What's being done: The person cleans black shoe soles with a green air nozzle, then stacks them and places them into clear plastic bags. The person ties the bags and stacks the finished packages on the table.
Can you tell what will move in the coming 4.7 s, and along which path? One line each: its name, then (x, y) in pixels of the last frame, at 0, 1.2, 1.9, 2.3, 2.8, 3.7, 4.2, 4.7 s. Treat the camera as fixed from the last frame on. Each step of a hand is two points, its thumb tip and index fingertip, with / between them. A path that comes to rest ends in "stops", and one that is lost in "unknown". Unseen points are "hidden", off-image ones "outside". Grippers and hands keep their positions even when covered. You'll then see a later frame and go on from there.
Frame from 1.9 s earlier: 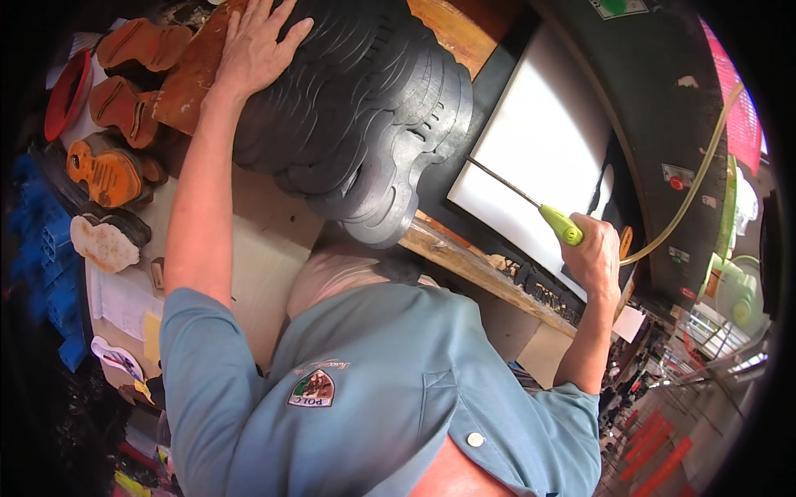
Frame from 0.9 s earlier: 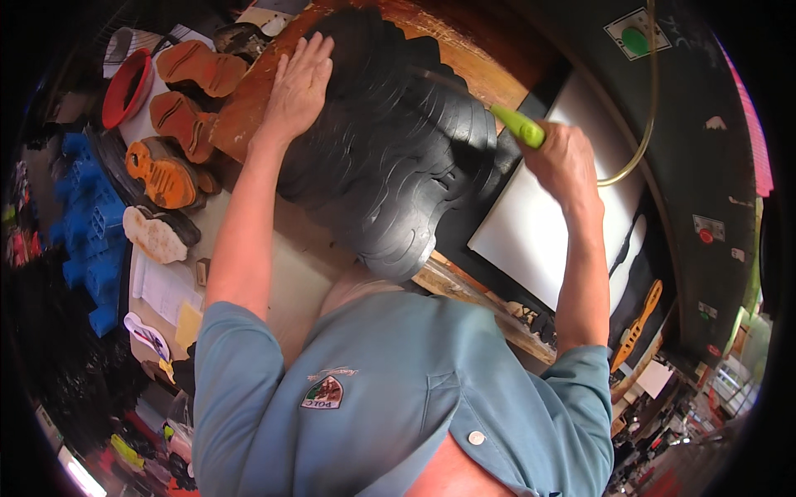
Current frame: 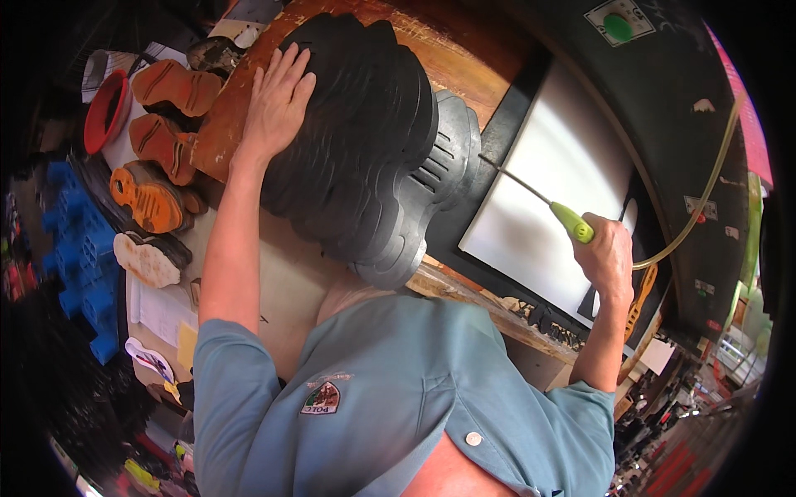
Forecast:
green air nozzle: (571, 222) hidden (626, 44) (509, 98) hidden hidden hidden hidden
stack of black shoe soles: (363, 147) (365, 141) (355, 144) (354, 139) (357, 145) (359, 162) (348, 137) (364, 109)
left hand: (309, 78)/(305, 50) (315, 91)/(305, 56) (271, 70)/(289, 46) (281, 66)/(292, 45) (300, 74)/(299, 49) (298, 76)/(297, 51) (300, 75)/(296, 51) (284, 94)/(277, 70)

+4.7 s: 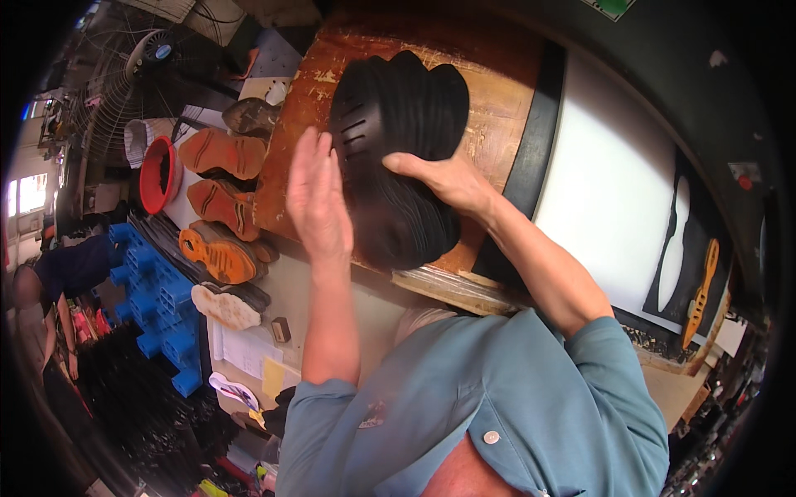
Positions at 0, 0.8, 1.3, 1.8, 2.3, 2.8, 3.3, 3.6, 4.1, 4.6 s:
stack of black shoe soles: (398, 155) (413, 170) (409, 188) (411, 190) (411, 189) (409, 188) (410, 186) (404, 182) (408, 182) (410, 189)
left hand: (321, 157)/(310, 131) (413, 196)/(413, 135) (433, 209)/(420, 145) (441, 205)/(423, 144) (440, 210)/(424, 140) (440, 205)/(418, 131) (444, 213)/(410, 127) (420, 209)/(399, 126) (423, 209)/(410, 162) (424, 211)/(420, 149)
right hand: (389, 165)/(386, 139) (482, 127)/(475, 118) (485, 135)/(474, 100) (544, 114)/(497, 100) (495, 133)/(496, 96) (499, 174)/(508, 166) (492, 186)/(496, 161) (536, 167)/(533, 147) (551, 89)/(538, 66) (496, 168)/(475, 132)

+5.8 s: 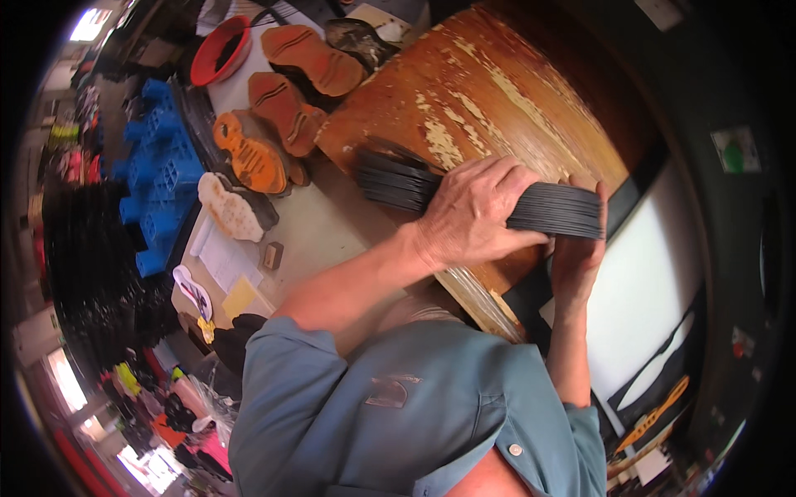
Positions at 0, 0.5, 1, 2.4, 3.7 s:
stack of black shoe soles: (479, 199) (481, 138) (501, 160) (268, 341) (273, 351)
left hand: (541, 235)/(539, 178) (403, 118)/(403, 55) (423, 120)/(412, 85) (230, 347)/(223, 341) (223, 374)/(223, 352)
right hand: (584, 247)/(587, 183) (529, 234)/(563, 188) (513, 239)/(534, 196) (277, 388)/(267, 355) (234, 356)/(236, 323)

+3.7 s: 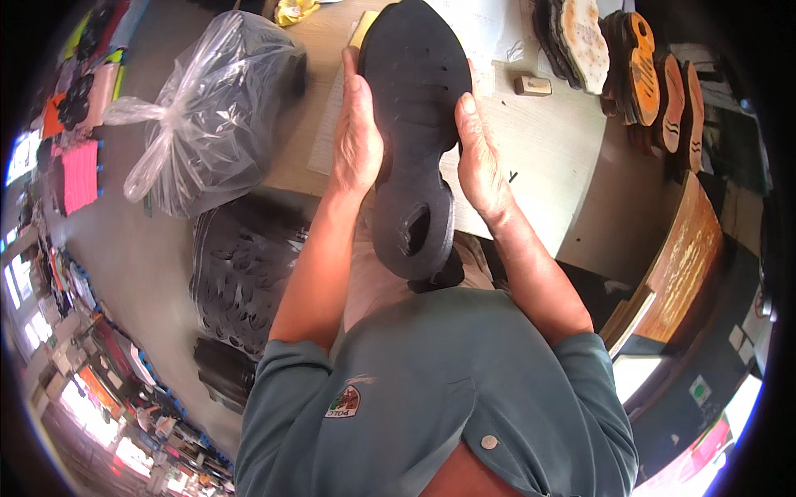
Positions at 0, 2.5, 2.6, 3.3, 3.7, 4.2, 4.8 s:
stack of black shoe soles: (413, 137) (385, 129) (441, 63) stops
clear plastic bag: hidden hidden hidden (568, 189) (552, 236) (297, 130) (402, 110)
left hand: (345, 74)/(351, 50) (421, 56)/(382, 14) (475, 65)/(448, 25) (586, 349)/(598, 323) (269, 461)/(287, 453) (173, 181)/(197, 140) (154, 269)/(156, 201)

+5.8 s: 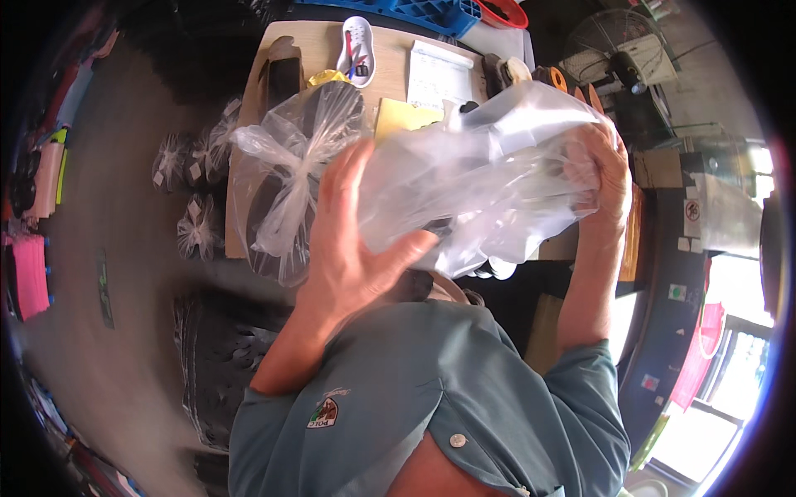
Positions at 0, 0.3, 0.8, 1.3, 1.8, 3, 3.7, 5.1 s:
clear plastic bag: (485, 180) (464, 180) (538, 223) (473, 211) (470, 216) (467, 248) (497, 171) (472, 187)
left hand: (425, 223)/(382, 156) (417, 150)/(405, 127) (339, 353)/(340, 331) (381, 214)/(378, 175) (374, 274)/(375, 226) (338, 217)/(343, 205) (462, 63)/(457, 63) (416, 131)/(409, 140)
right hand: (585, 129)/(592, 140) (512, 223)/(531, 175) (605, 148)/(625, 125) (539, 208)/(523, 183) (563, 172)/(573, 153) (560, 274)/(548, 233) (526, 184)/(512, 183) (515, 230)/(502, 213)

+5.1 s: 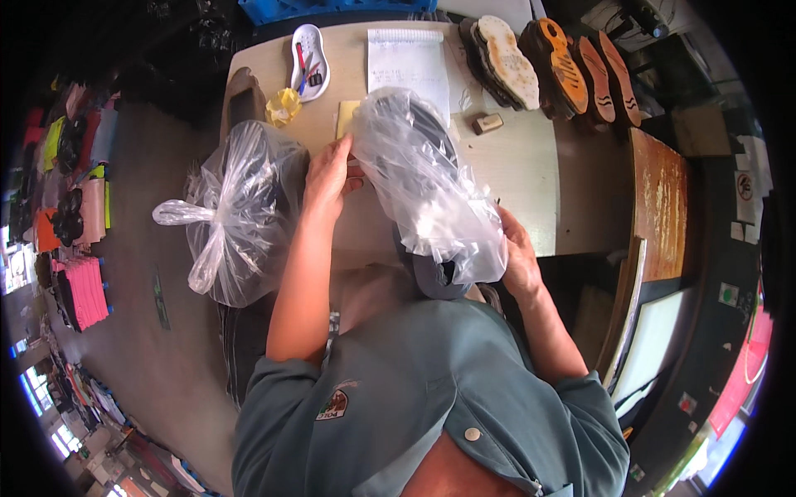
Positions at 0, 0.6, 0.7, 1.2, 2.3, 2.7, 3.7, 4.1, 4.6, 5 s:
clear plastic bag: (429, 186) (425, 208) (424, 210) (423, 208) (419, 207) (413, 205) (419, 214) (415, 219) (411, 216) (416, 211)
left hand: (354, 137)/(360, 144) (356, 207)/(372, 201) (357, 209)/(375, 204) (375, 273)/(387, 263) (364, 267)/(381, 257) (347, 230)/(363, 219) (359, 279)/(392, 272) (379, 297)/(397, 286) (376, 258)/(384, 249) (350, 194)/(362, 186)
right hand: (483, 234)/(478, 210) (474, 297)/(467, 262) (470, 299)/(465, 267) (460, 312)/(456, 287) (458, 303)/(453, 297) (476, 256)/(475, 252) (514, 265)/(476, 244) (503, 277)/(464, 260) (467, 256)/(448, 251) (476, 187)/(462, 178)

